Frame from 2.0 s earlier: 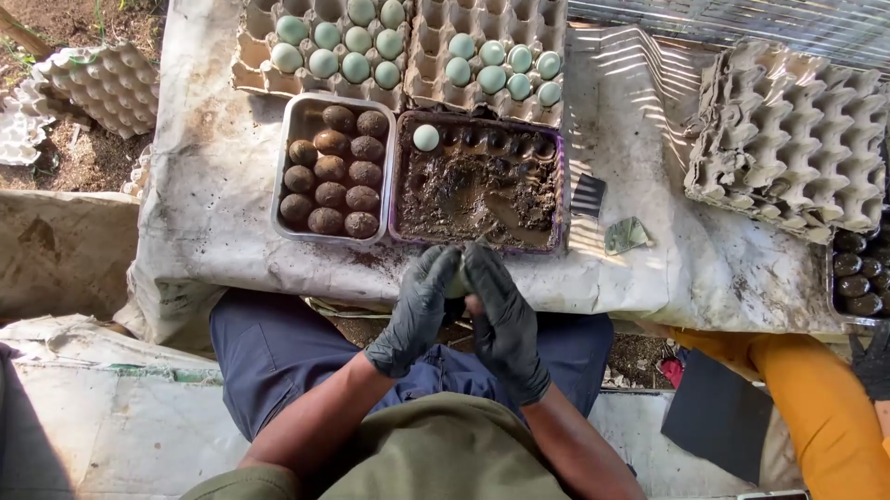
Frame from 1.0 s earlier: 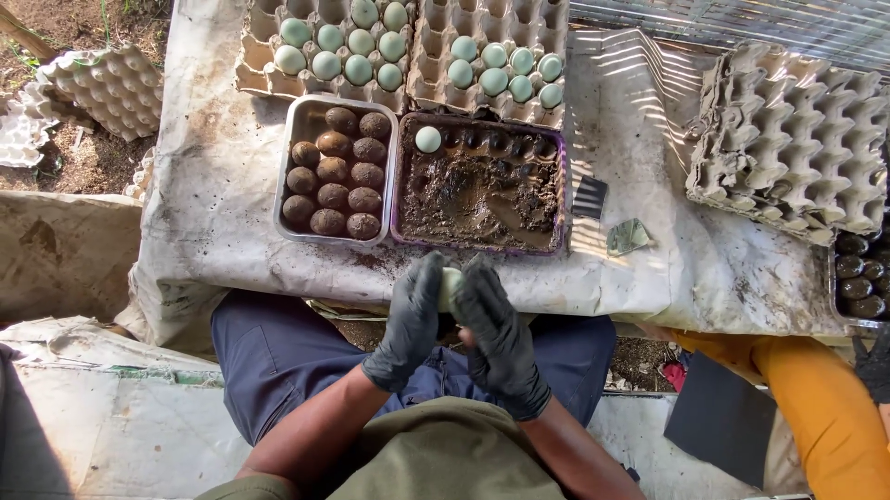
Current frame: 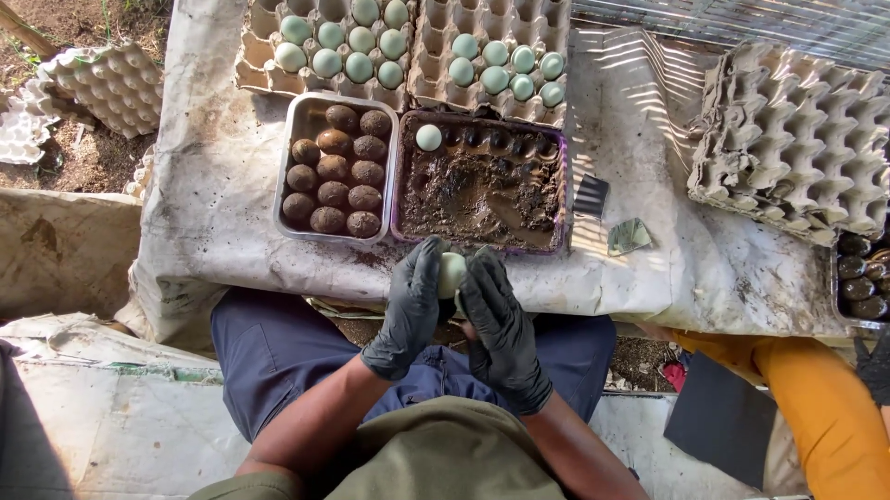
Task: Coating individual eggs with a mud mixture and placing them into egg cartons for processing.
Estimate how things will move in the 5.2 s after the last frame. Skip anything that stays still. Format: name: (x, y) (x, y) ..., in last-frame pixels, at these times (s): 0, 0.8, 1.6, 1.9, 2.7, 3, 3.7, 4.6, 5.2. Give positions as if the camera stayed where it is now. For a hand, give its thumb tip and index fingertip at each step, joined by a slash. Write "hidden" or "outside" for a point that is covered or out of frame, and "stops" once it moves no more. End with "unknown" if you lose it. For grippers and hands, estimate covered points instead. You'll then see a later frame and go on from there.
pale blue-green egg: (449, 275) hidden (454, 265) (458, 271) hidden hidden (466, 287) (464, 276) (474, 262)
green-backed sandpaper piece: (477, 272) (481, 256) (467, 280) (473, 280) (482, 261) (480, 265) (509, 253) (510, 252) (517, 258)
left hand: (435, 242)/(454, 255) (449, 251)/(471, 259) (436, 234)/(460, 248) (443, 243)/(465, 257) (451, 256)/(474, 281) (454, 257)/(479, 274) (458, 248)/(482, 270) (455, 239)/(477, 255) (481, 264)/(482, 233)
right hand: (460, 318)/(456, 278) (470, 293)/(463, 252) (459, 332)/(447, 292) (464, 330)/(453, 289) (473, 310)/(459, 262) (469, 313)/(461, 268) (480, 302)/(480, 257) (482, 299)/(482, 258) (540, 269)/(530, 246)

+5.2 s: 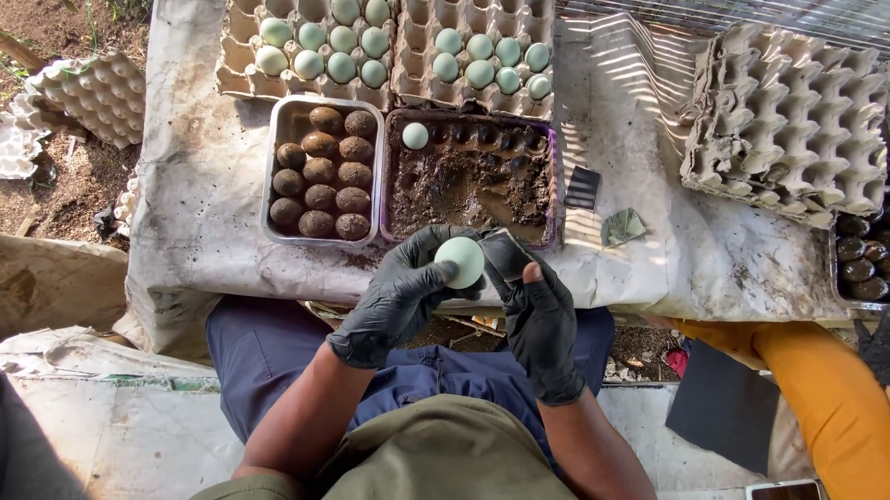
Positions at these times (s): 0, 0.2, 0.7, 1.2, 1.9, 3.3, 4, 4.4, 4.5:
pale blue-green egg: (459, 262) (451, 261) (450, 246) (464, 265) (459, 257) (455, 257) (457, 256) (455, 260) (461, 273)
left hand: (465, 264)/(467, 232) (458, 259)/(458, 231) (466, 255)/(455, 215) (490, 297)/(468, 237) (488, 289)/(455, 230) (475, 278)/(450, 226) (477, 279)/(453, 224) (482, 283)/(454, 231) (490, 296)/(468, 242)
right hand: (527, 266)/(518, 243) (547, 259)/(533, 237) (485, 300)/(490, 266) (490, 284)/(494, 251) (484, 293)/(484, 260) (477, 302)/(470, 264) (469, 312)/(462, 274) (479, 309)/(479, 269) (473, 306)/(473, 264)

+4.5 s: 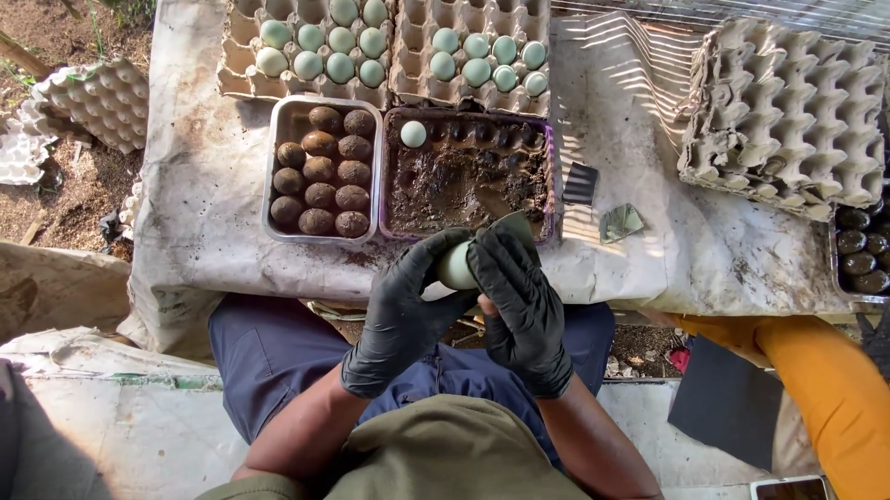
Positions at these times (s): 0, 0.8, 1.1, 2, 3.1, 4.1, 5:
green-backed sandpaper piece: (506, 242) (500, 270) (483, 291) (481, 293) (472, 299) (472, 291) (493, 264)
left hand: (486, 288)/(463, 235) (490, 290)/(470, 231) (486, 289)/(470, 233) (472, 307)/(461, 248) (477, 296)/(464, 232) (465, 272)/(448, 223) (479, 297)/(457, 241)
right hand: (469, 297)/(468, 255) (490, 290)/(489, 265) (485, 335)/(460, 289) (473, 317)/(464, 280) (460, 312)/(459, 275) (463, 313)/(456, 274) (484, 285)/(488, 244)

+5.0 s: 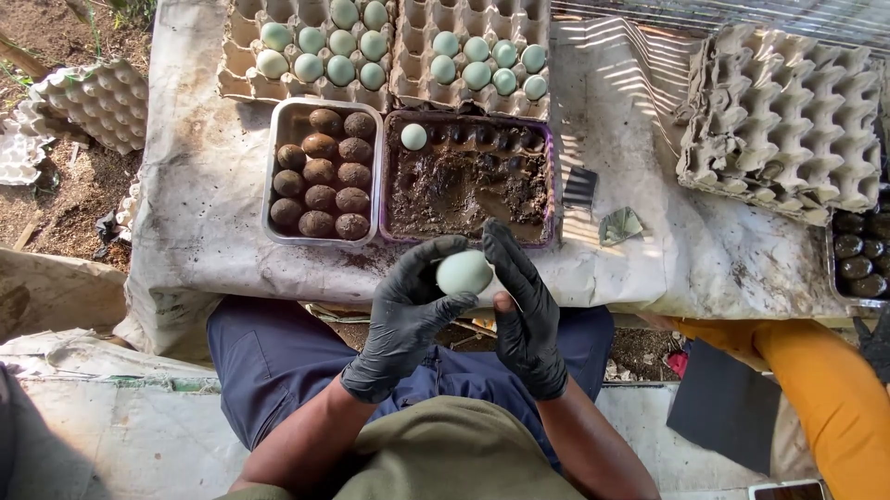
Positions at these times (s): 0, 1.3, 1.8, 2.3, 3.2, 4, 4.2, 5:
green-backed sandpaper piece: (494, 267) (493, 269) (485, 286) (497, 268) (484, 286) (497, 268) (487, 276) (497, 261)
left hand: (479, 299)/(458, 243) (489, 293)/(468, 235) (484, 294)/(462, 235) (499, 315)/(482, 248) (482, 290)/(460, 221) (488, 305)/(460, 243) (473, 277)/(473, 232) (490, 307)/(468, 224)
right hand: (484, 287)/(489, 247) (481, 289)/(484, 247) (463, 313)/(475, 266) (486, 290)/(491, 248) (472, 311)/(471, 270) (498, 292)/(485, 244) (482, 306)/(475, 263) (477, 287)/(494, 243)

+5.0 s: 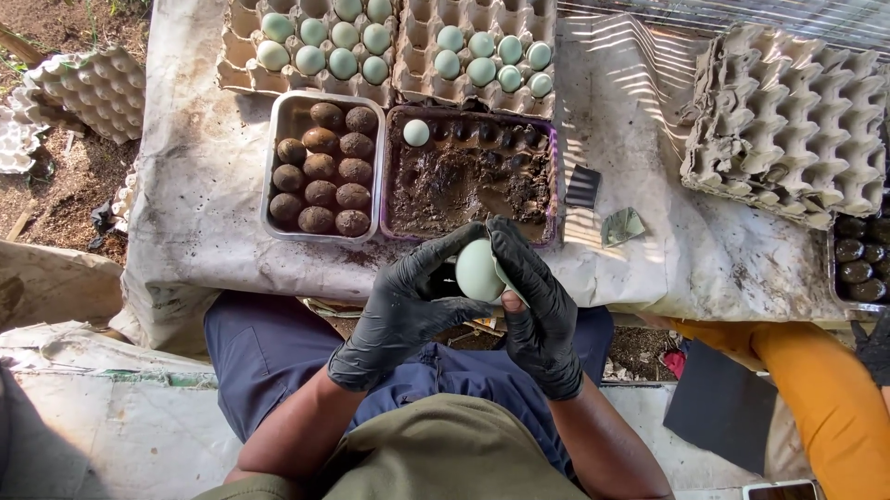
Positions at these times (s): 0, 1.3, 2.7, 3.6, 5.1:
pale blue-green egg: (480, 269) (465, 267) (465, 281) (467, 279) (459, 279)
green-backed sandpaper piece: (501, 264) (482, 296) (496, 273) (495, 281) (480, 291)
left hand: (493, 310)/(472, 225) (475, 304)/(463, 231) (482, 322)/(473, 238) (481, 323)/(467, 236) (470, 313)/(467, 237)
right hand: (480, 289)/(499, 246) (504, 305)/(486, 254) (502, 321)/(486, 285) (492, 305)/(479, 265) (489, 325)/(476, 290)

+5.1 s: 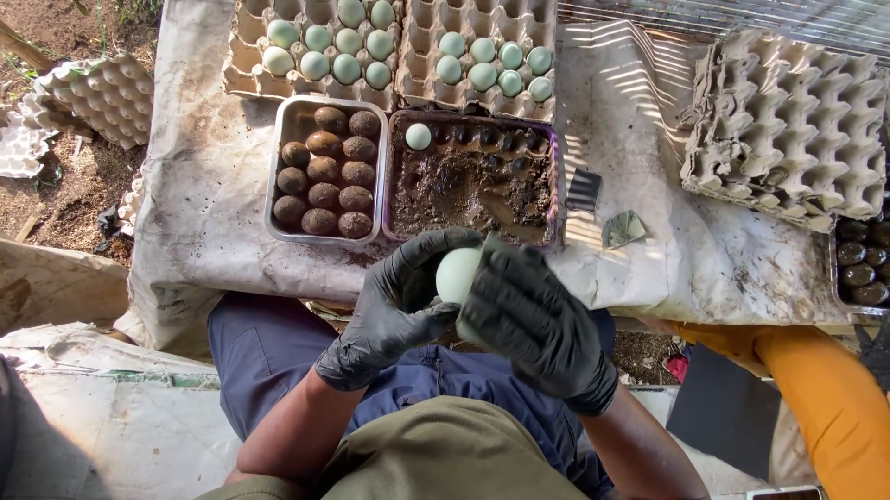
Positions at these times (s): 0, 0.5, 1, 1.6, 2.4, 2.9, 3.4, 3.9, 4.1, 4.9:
pale blue-green egg: (460, 276) (463, 277) (462, 279) (465, 270) (469, 260) (470, 278) (456, 252) (461, 258) (463, 260) (456, 246)
green-backed sandpaper piece: (481, 289) (501, 262) (471, 279) (464, 292) (452, 287) (492, 253) (478, 269) (462, 266) (489, 251) (487, 236)
left hand: (471, 310)/(468, 235) (479, 305)/(477, 238) (487, 315)/(481, 235) (491, 319)/(483, 243) (446, 254)/(460, 217) (483, 301)/(480, 238) (471, 277)/(457, 215) (498, 299)/(492, 256) (484, 286)/(466, 211) (473, 266)/(449, 213)
right hand: (490, 323)/(477, 288) (491, 303)/(477, 266) (490, 308)/(465, 280) (480, 324)/(453, 304) (475, 328)/(434, 292) (495, 285)/(481, 249) (489, 308)/(467, 270) (477, 308)/(452, 261) (490, 286)/(485, 253) (489, 278)/(498, 248)

